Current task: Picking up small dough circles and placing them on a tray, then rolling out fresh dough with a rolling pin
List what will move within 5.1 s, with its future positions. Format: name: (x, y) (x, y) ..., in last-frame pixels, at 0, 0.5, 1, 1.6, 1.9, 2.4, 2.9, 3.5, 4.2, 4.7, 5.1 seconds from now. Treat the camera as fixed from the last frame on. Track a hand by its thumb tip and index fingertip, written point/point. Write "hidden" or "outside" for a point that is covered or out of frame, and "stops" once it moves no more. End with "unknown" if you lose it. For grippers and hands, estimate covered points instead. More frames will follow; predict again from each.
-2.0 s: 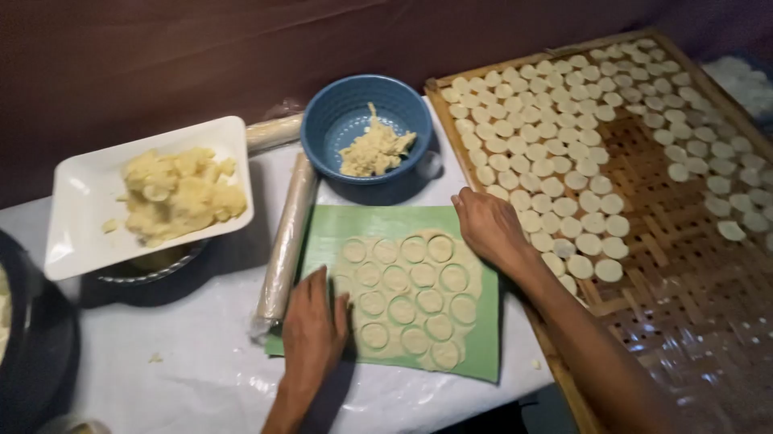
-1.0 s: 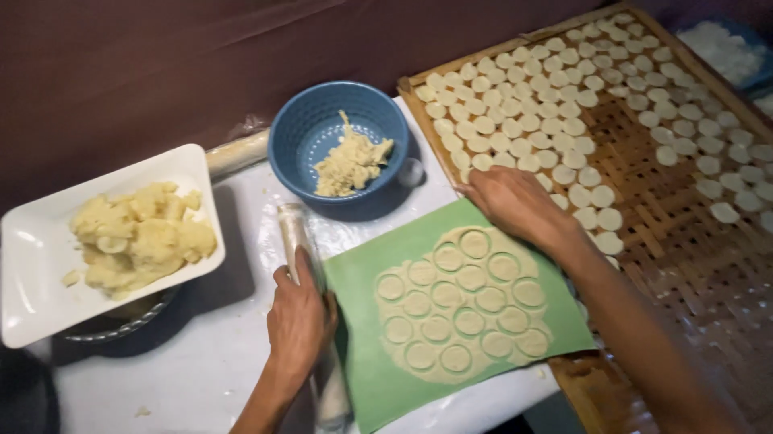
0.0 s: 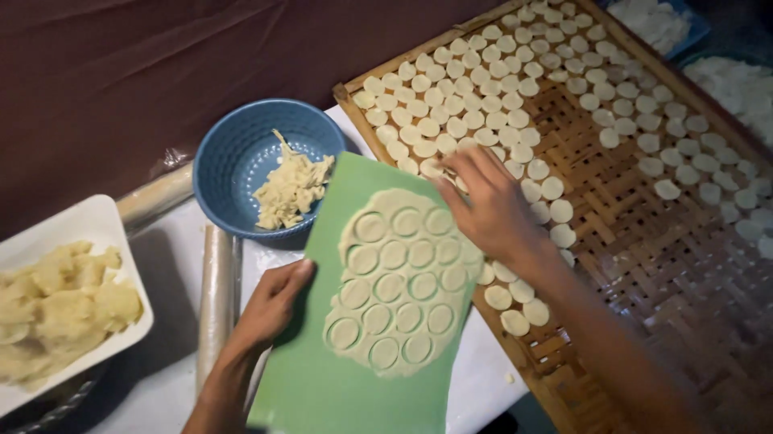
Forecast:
green mat with cut dough sheet: (377, 301) (382, 300) (382, 292) (389, 255) (394, 257) (411, 255) (421, 259) (422, 257) (423, 248) (428, 255) (430, 258)
small dough circle: (438, 221) (421, 218) (425, 224) (527, 106) (527, 108) (535, 99) stops
small dough circle: (406, 222) (392, 224) (387, 224) (394, 185) (398, 188) (408, 178) (418, 174) (449, 153) (553, 84) (555, 74) (555, 74)
small dough circle: (370, 227) (359, 235) (352, 235) (358, 198) (362, 200) (376, 192) (390, 193) (391, 191) (394, 192) (397, 188) (396, 178)
small dough circle: (394, 254) (387, 259) (380, 258) (385, 225) (389, 227) (405, 215) (417, 217) stops
small dough circle: (447, 251) (436, 248) (439, 232) (442, 212) (444, 214) (454, 200) hidden hidden (465, 202) hidden hidden
small dough circle: (420, 253) (413, 253) (407, 254) (415, 220) (418, 221) (430, 208) (435, 209) (441, 210) stops
small dough circle: (423, 286) (422, 286) (415, 286) (423, 254) (426, 256) (442, 239) (452, 242) stops
small dough circle: (389, 287) (389, 293) (382, 293) (388, 261) (391, 261) (410, 248) (422, 248) (421, 247) (421, 247) (428, 247) (428, 250)
small dough circle: (362, 259) (357, 269) (350, 269) (352, 237) (357, 239) (377, 229) (390, 229) (388, 228) (388, 229) (397, 227) (397, 229)
small dough circle: (453, 278) (450, 274) (443, 275) (455, 241) (457, 243) (469, 224) hidden hidden (478, 227) stops
small dough circle: (440, 319) (447, 318) (440, 317) (448, 288) (451, 288) (469, 268) (479, 269) stops
small dough circle: (471, 252) hidden hidden (469, 209) (470, 211) (478, 193) hidden hidden (487, 197) (490, 199) (493, 200)
small dough circle: (408, 317) (415, 322) (406, 322) (413, 291) (417, 290) (437, 273) (448, 274) (447, 272) (446, 273) (454, 273) (454, 276)
left hand: (316, 265)/(325, 294) (303, 285)/(325, 287) (299, 282)/(317, 281) (298, 247)/(320, 249) (308, 249)/(326, 247) (327, 243)/(349, 246) (342, 241)/(364, 244) (343, 242)/(358, 243) (345, 244)/(360, 245) (348, 239)/(366, 249) (351, 242)/(369, 253)
right hand: (433, 181)/(435, 164) (433, 224)/(422, 206) (431, 221)/(430, 212) (533, 103)/(530, 97) (535, 107)/(537, 101) (526, 122)/(527, 126) (430, 181)/(423, 168) (454, 158)/(445, 142) (557, 83)/(563, 73) (452, 153)/(458, 157) (406, 193)/(399, 179)

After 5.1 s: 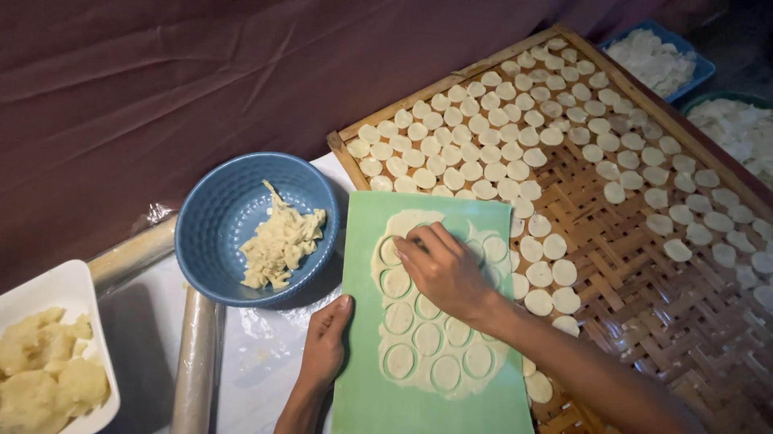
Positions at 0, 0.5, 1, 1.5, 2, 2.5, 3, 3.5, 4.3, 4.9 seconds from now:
small dough circle: (393, 251) (413, 245) (548, 139) (550, 146) (558, 143) stops
small dough circle: (421, 264) (418, 262) (416, 261) (420, 262) (428, 268) (428, 268) (427, 268) (454, 232) (572, 141) (576, 139)
small dough circle: (429, 304) (427, 297) (418, 293) (424, 295) (431, 301) (432, 300) (428, 298) (421, 289) (423, 293) (425, 296)
small dough circle: (494, 248) (496, 241) (483, 236) (489, 240) (497, 244) (498, 244) (494, 242) (492, 241) (488, 238) hidden
small dough circle: (457, 330) (455, 324) (446, 317) (453, 321) (460, 326) (460, 327) (456, 325) (449, 314) (450, 319) (454, 321)
left hand: (347, 302)/(366, 312) (343, 299)/(360, 304) (336, 298)/(353, 294) (341, 297)/(358, 303) (348, 300)/(365, 314) (350, 300)/(365, 316) (345, 300)/(362, 308) (339, 294)/(355, 289) (341, 296)/(355, 293) (343, 298)/(361, 296)
right hand: (404, 254)/(396, 241) (415, 249)/(402, 238) (554, 139)/(557, 133) (552, 149)/(559, 140) (443, 269)/(426, 254) (442, 272)/(423, 259) (431, 266)/(419, 252) (454, 229)/(446, 215) (578, 145)/(580, 131) (483, 243)/(474, 230)

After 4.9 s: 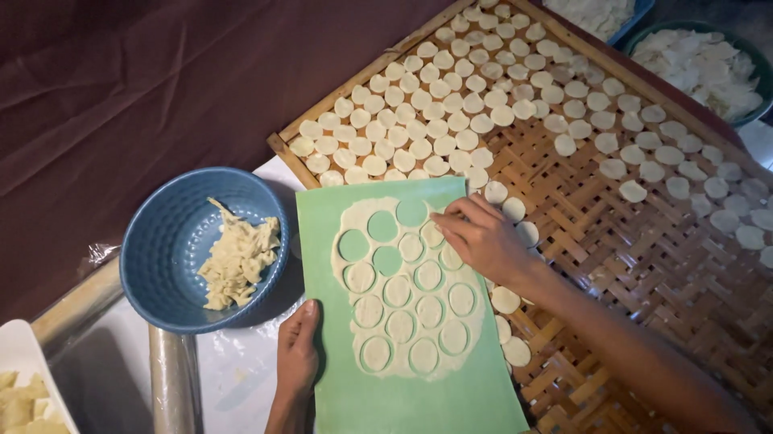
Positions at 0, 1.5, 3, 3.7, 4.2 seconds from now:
small dough circle: (432, 234) (485, 137) stops
small dough circle: (411, 247) (407, 243) (414, 250) (493, 170) (494, 171)
right hand: (444, 229)/(432, 218) (483, 134)/(485, 131) (421, 245)/(417, 238) (497, 169)/(499, 159) (444, 270)/(431, 259)

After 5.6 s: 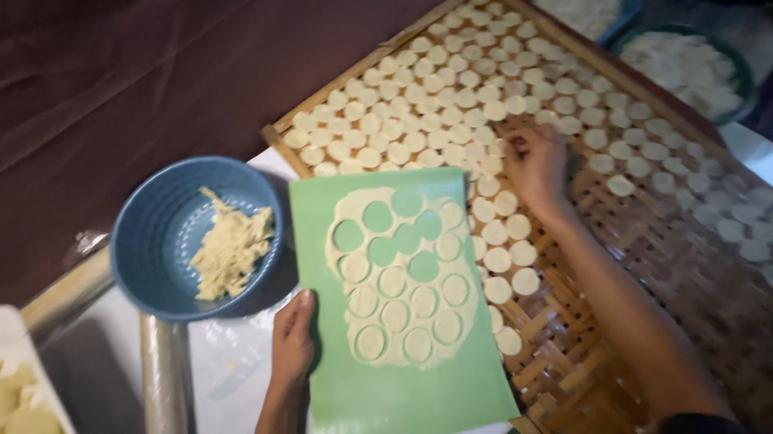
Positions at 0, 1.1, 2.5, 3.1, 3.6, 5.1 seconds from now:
small dough circle: (391, 281) (393, 284) (505, 121) stops
small dough circle: (354, 268) (360, 268) (353, 269) (357, 261) (520, 112) (524, 114)
right hand: (506, 147)/(508, 140) (402, 288)/(407, 283) (381, 262)/(362, 253) (366, 268)/(359, 265) (530, 109)/(527, 99) (460, 243)/(458, 236)

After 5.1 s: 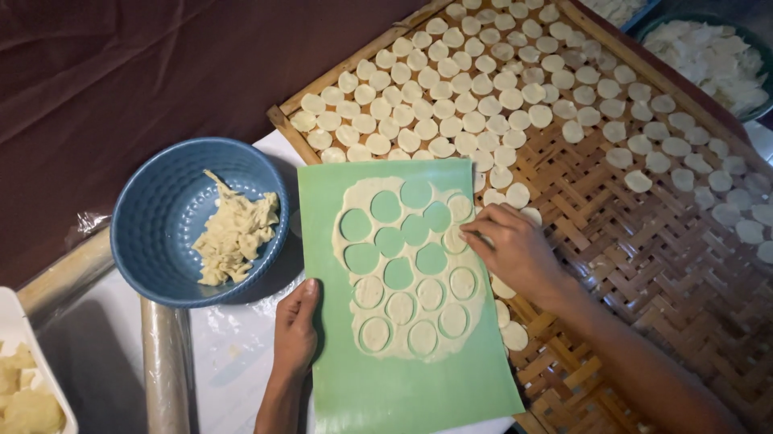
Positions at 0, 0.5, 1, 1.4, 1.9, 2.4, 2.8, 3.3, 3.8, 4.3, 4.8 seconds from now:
green mat with cut dough sheet: (405, 297) (401, 289) (394, 283) (396, 283) (397, 287) (402, 290) (401, 285) (398, 283) stops
small dough circle: (455, 239) (458, 235) (469, 222) (536, 134) (533, 134) (540, 129) stops
small dough circle: (463, 283) (462, 279) (458, 275) (458, 275) (461, 277) (462, 279) (466, 276) (459, 263) (503, 213) (502, 212) (536, 175)
right hand: (466, 238)/(464, 230) (460, 242)/(464, 235) (464, 230)/(461, 219) (539, 134)/(538, 125) (542, 138)/(542, 134) (473, 269)/(469, 264) (470, 272)/(474, 267) (476, 272)/(465, 255) (513, 218)/(516, 207) (512, 219)/(518, 190) (540, 175)/(537, 155)

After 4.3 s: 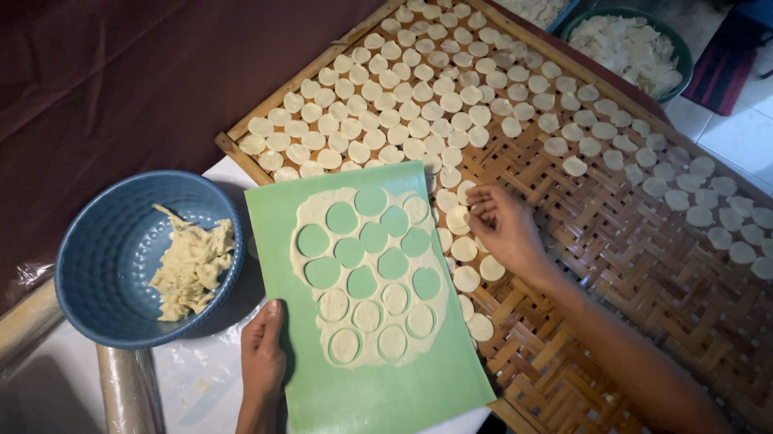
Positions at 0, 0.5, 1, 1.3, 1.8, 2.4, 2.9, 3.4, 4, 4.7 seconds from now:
green mat with cut dough sheet: (364, 299) (361, 300) (361, 300) (363, 306) (361, 305) (356, 293) (359, 296) (375, 308) stops
small dough circle: (458, 218) (485, 179) (489, 133) (500, 131) stops
small dough circle: (415, 209) (413, 210) (411, 210) (410, 214) (411, 212) (527, 135) (525, 127) (531, 141) stops
left hand: (275, 307)/(296, 304) (271, 309)/(292, 301) (271, 310)/(291, 302) (271, 313)/(293, 308) (270, 311)/(290, 312) (268, 307)/(286, 312) (271, 310)/(292, 313) (283, 313)/(301, 326) (284, 314)/(307, 316) (283, 315)/(306, 313)
right hand: (468, 223)/(471, 195) (489, 178)/(483, 160) (498, 127)/(498, 121) (468, 162)/(474, 164) (417, 208)/(422, 203) (532, 131)/(527, 123) (534, 129)/(529, 120) (413, 301)/(406, 292) (412, 314)/(409, 303) (411, 311)/(397, 291)

